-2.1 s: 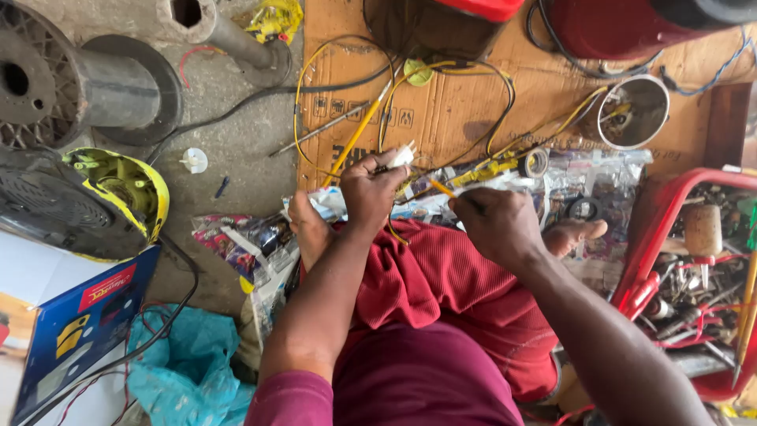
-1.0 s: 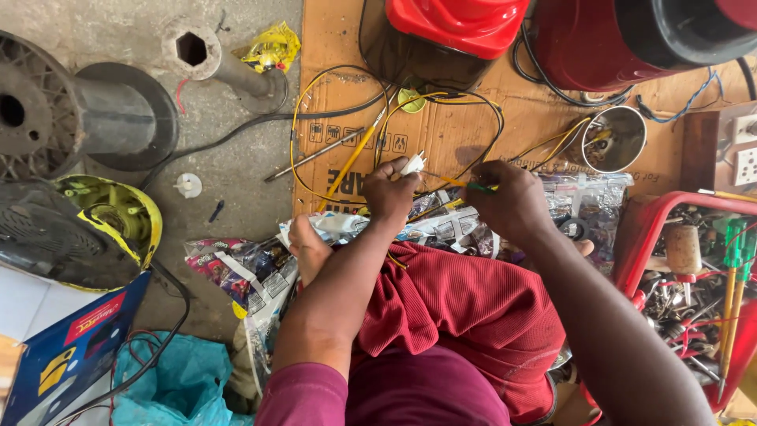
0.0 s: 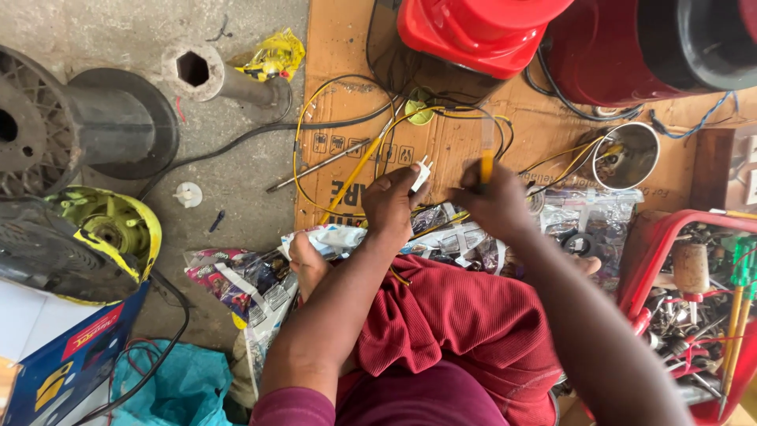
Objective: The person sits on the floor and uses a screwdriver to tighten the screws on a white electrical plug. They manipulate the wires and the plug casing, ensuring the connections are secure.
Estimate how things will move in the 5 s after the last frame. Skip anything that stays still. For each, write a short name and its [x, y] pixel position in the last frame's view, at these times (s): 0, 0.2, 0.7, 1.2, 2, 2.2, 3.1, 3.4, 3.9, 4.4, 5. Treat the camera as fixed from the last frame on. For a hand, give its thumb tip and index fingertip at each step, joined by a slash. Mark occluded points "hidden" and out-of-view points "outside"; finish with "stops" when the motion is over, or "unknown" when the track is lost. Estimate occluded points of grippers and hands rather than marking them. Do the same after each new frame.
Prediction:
yellow screwdriver with green handle: [486, 166] [435, 167] [451, 158] [466, 166] [465, 178] [472, 181] [466, 184] [476, 180] [479, 186] stops
white plug casing half: [423, 176] [427, 174] [440, 165] [447, 157] [439, 162] stops
left hand: [412, 172]/[414, 173] [417, 171]/[418, 173] [409, 179]/[411, 177] [410, 182]/[410, 179] [426, 194]/[426, 184] [423, 192]/[427, 184] [428, 190]/[429, 193] [418, 181]/[415, 178] [425, 189]/[428, 198] [424, 190]/[430, 199] [421, 185]/[425, 206]
right hand: [450, 195]/[468, 178] [419, 193]/[435, 164] [435, 184]/[454, 154] [440, 167]/[440, 174] [439, 187]/[433, 182] [446, 191]/[436, 185] [433, 204]/[426, 186] [446, 191]/[445, 174] [444, 195]/[439, 186] [442, 197]/[436, 190] [442, 198]/[436, 193]

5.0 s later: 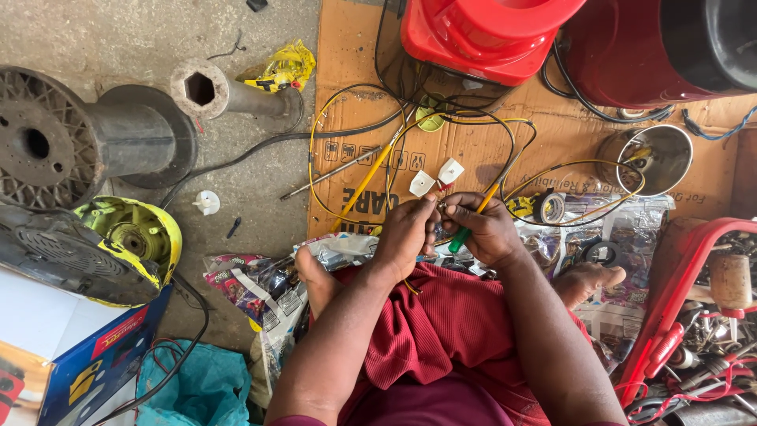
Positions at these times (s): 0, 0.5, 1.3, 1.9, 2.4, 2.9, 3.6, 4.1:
yellow screwdriver with green handle: [487, 199] [485, 199] [484, 200] [484, 200] [484, 201] [485, 198] [494, 195] [517, 194]
yellow and black wires: [513, 159] [515, 159] [514, 160] [514, 161] [515, 160] [516, 158] [511, 166] [550, 171]
left hand: [430, 197]/[434, 218] [430, 201]/[432, 217] [429, 201]/[431, 217] [428, 201]/[431, 221] [427, 201]/[434, 217] [429, 198]/[437, 216] [428, 198]/[436, 217] [405, 272]/[413, 271]
right hand: [453, 208]/[447, 204] [449, 212]/[444, 205] [449, 212]/[446, 204] [450, 210]/[447, 203] [451, 210]/[446, 203] [452, 208]/[446, 201] [461, 194]/[459, 189] [475, 201]/[476, 188]

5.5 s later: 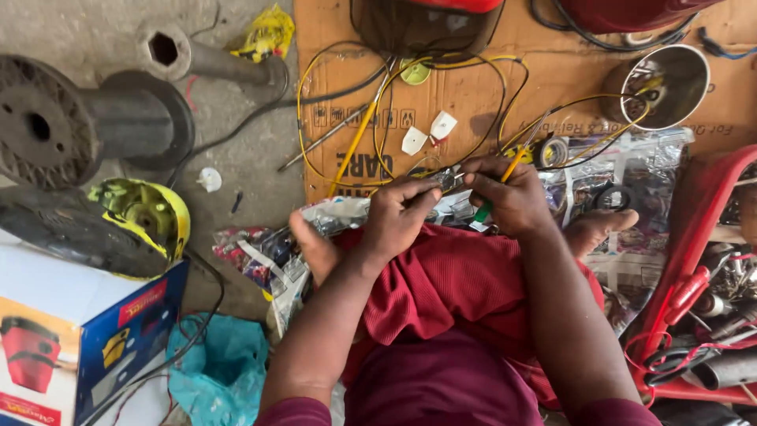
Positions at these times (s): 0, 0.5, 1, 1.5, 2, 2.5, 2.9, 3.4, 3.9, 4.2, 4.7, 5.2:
yellow screwdriver with green handle: [511, 168] [505, 175] [499, 179] [494, 176] [495, 176] [493, 177] [487, 185] [477, 189] [474, 189] [481, 189] [494, 179] [532, 165]
small metal plug pin: [459, 178] [454, 189] [449, 192] [443, 195] [445, 194] [444, 195] [446, 201] [449, 207] [448, 204] [447, 203] [446, 200] [449, 189]
left hand: [438, 194]/[439, 184] [439, 199]/[437, 190] [438, 202]/[438, 193] [438, 203]/[438, 193] [439, 200]/[442, 194] [436, 200]/[441, 198] [435, 204]/[436, 207] [437, 211]/[441, 212] [437, 211]/[444, 216] [437, 208]/[444, 209] [439, 206]/[446, 209] [441, 200]/[454, 199]
right hand: [471, 180]/[467, 172] [467, 190]/[462, 184] [461, 195]/[457, 191] [454, 194]/[450, 187] [459, 191]/[456, 183] [454, 197]/[452, 188] [449, 208]/[444, 197] [443, 218]/[438, 203] [441, 225]/[440, 211] [444, 212]/[441, 205] [460, 194]/[455, 186] [508, 185]/[508, 161]

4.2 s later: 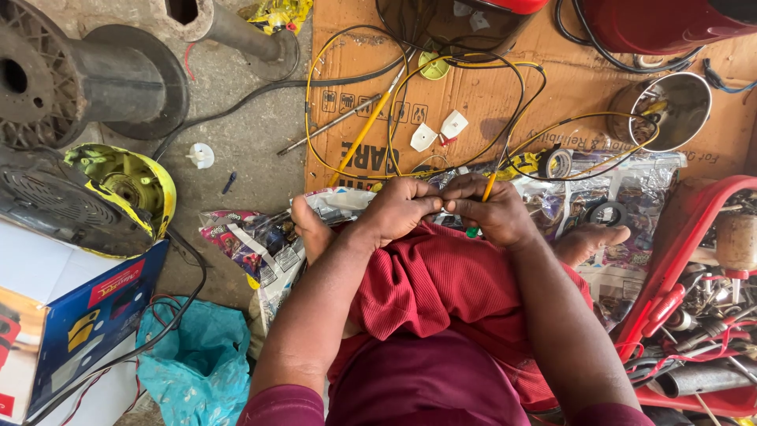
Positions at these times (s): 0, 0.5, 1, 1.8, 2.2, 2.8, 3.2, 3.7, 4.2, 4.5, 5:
yellow screwdriver with green handle: [488, 187] [501, 178] [542, 167] [499, 232] [499, 232] [496, 232] [495, 230] [495, 233] [493, 233] [487, 239] [489, 232]
small metal plug pin: [452, 198] [450, 196] [456, 184] [445, 180] [447, 183] [445, 183] [445, 183] [448, 183] [445, 184] [445, 178] [445, 178]
left hand: [440, 204]/[446, 205] [443, 202]/[448, 204] [447, 195]/[460, 195] [443, 185]/[450, 186] stops
right hand: [450, 208]/[446, 200] [466, 191]/[461, 183] [518, 185]/[518, 161] [518, 252]/[521, 237] [520, 250]/[518, 238] [511, 252]/[516, 238] [517, 247]/[512, 247] [516, 255]/[516, 246] [505, 258]/[512, 242] [508, 239]/[496, 257] [506, 254]/[508, 240]

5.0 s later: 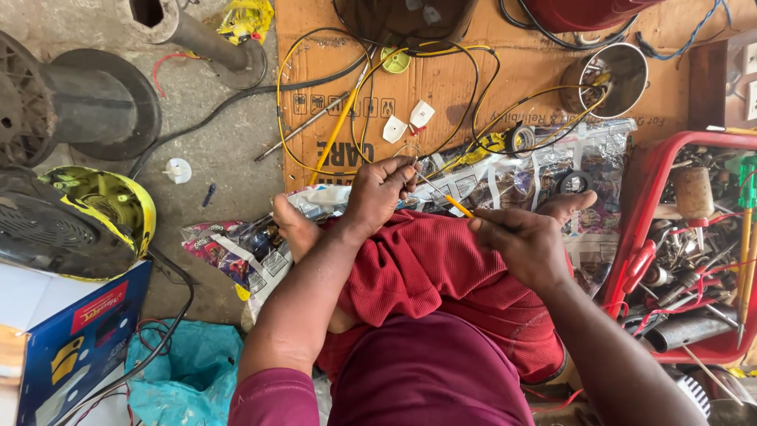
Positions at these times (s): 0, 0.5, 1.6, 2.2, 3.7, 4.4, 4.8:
yellow screwdriver with green handle: [462, 209] [465, 211] [468, 209] [464, 209] [466, 131] [435, 132] [437, 143]
yellow and black wires: [478, 103] [480, 104] [479, 100] [498, 96] [487, 88] stops
small metal plug pin: [415, 166] [419, 169] [417, 170] [418, 172] [398, 143] [409, 139] [412, 156]
left hand: [412, 171]/[422, 171] [416, 173]/[423, 175] [416, 173]/[425, 174] [414, 170]/[423, 170] [392, 148]/[403, 146] [403, 150]/[403, 146] [412, 162]/[414, 150]
right hand: [480, 227]/[481, 215] [480, 230]/[481, 219] [483, 234]/[488, 217] [484, 223]/[479, 216] [451, 161]/[462, 147] [421, 150]/[423, 145] [421, 159]/[413, 152]

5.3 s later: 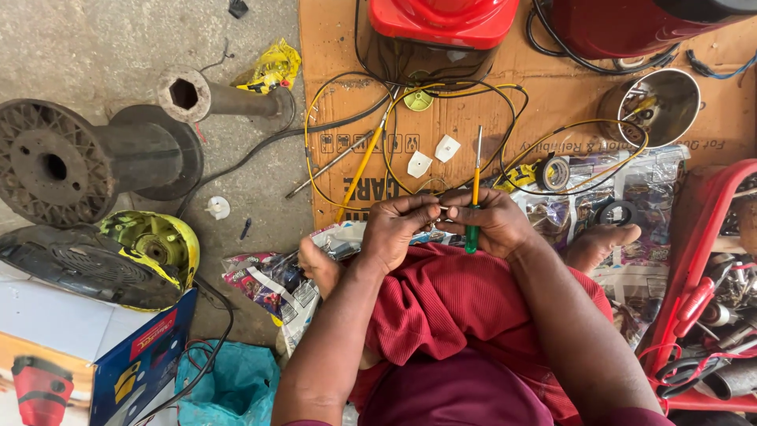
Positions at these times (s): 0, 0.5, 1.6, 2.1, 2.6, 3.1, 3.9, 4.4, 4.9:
yellow screwdriver with green handle: [475, 189] [463, 190] [458, 189] [470, 184] [474, 182] [476, 182] [490, 180] [485, 177] [504, 170]
left hand: [434, 213]/[436, 202] [431, 203]/[427, 195] [424, 198]/[426, 186] [429, 201]/[435, 200] [430, 206]/[437, 208] [428, 204]/[436, 204] [435, 207]/[442, 199] [435, 205]/[442, 197] [443, 219]/[448, 201]
right hand: [455, 210]/[447, 205] [442, 218]/[436, 201] [434, 212]/[432, 202] [441, 203]/[438, 196] [442, 208]/[448, 185] [444, 210]/[451, 186] [455, 208]/[466, 186] [462, 202]/[463, 178] [488, 176]/[485, 176]

